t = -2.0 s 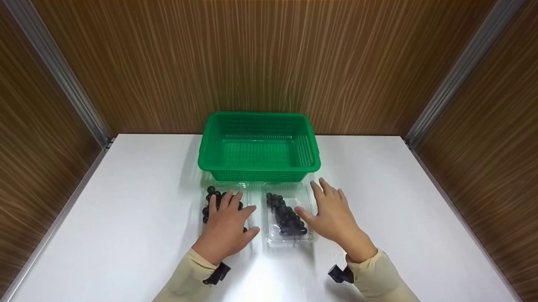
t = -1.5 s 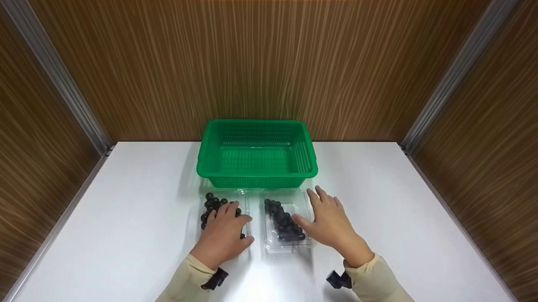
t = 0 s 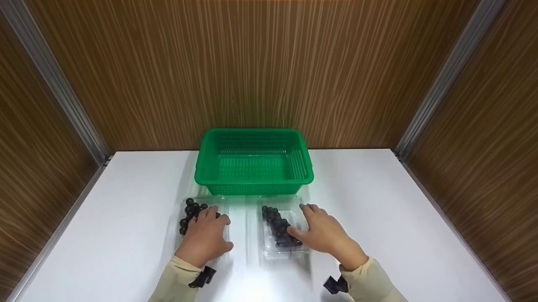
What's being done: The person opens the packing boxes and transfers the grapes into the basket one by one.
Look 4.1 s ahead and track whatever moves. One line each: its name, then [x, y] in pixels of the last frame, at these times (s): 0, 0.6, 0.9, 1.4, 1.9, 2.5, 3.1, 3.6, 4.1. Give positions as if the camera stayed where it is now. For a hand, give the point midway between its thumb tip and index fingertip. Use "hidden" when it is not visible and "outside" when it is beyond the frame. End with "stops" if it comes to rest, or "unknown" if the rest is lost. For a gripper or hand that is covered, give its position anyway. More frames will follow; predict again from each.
clear plastic box with a small bunch of dark grapes: [283, 226] [283, 226] [281, 228] [270, 232] stops
left hand: [233, 233] [231, 224] [245, 221] [260, 227] [272, 240] [271, 242] [270, 244] stops
right hand: [299, 214] [298, 215] [295, 218] [289, 221] [291, 208] [289, 210] [289, 209] [289, 213] [298, 209]

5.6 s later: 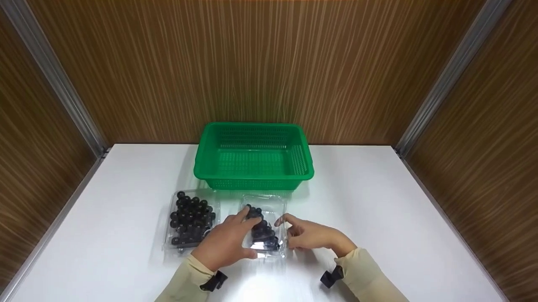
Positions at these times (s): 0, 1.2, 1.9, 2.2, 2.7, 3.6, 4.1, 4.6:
left hand: [264, 235] [263, 234] [263, 235] [264, 234] [262, 236] [277, 237] stops

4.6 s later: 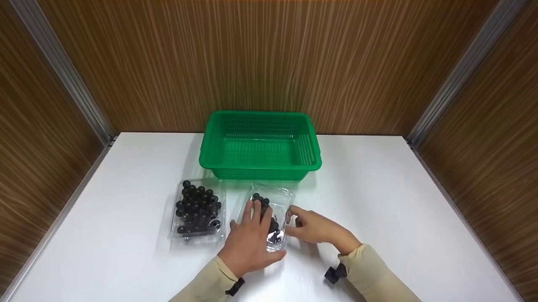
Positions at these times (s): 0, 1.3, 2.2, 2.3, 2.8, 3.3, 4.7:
right hand: [290, 225] [288, 212] [290, 220] [290, 215] [285, 218] [285, 218] [296, 220]

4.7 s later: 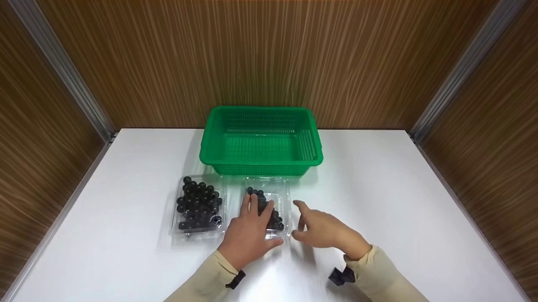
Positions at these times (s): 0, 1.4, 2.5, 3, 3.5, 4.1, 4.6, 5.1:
right hand: [298, 216] [297, 223] [295, 204] stops

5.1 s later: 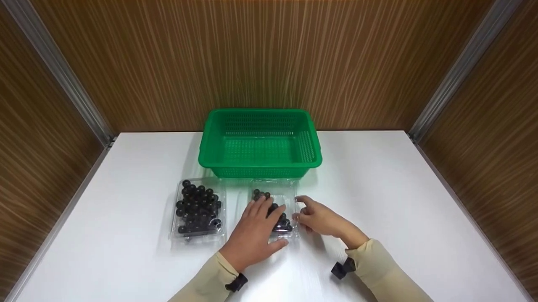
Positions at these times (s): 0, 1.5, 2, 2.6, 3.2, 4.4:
left hand: [290, 220] [290, 216] [290, 212] [289, 210] [290, 211] [283, 205]

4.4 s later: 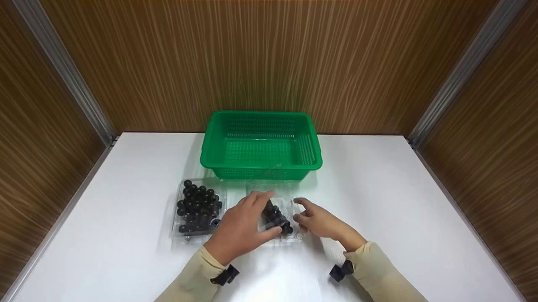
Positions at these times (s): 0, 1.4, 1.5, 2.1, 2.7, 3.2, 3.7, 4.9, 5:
left hand: [284, 206] [244, 187] [240, 186] [227, 194] [223, 194] [242, 193] [260, 210] stops
right hand: [296, 206] [300, 204] [299, 205] [299, 204] [299, 204] [299, 205] [298, 204] [305, 189] [305, 188]

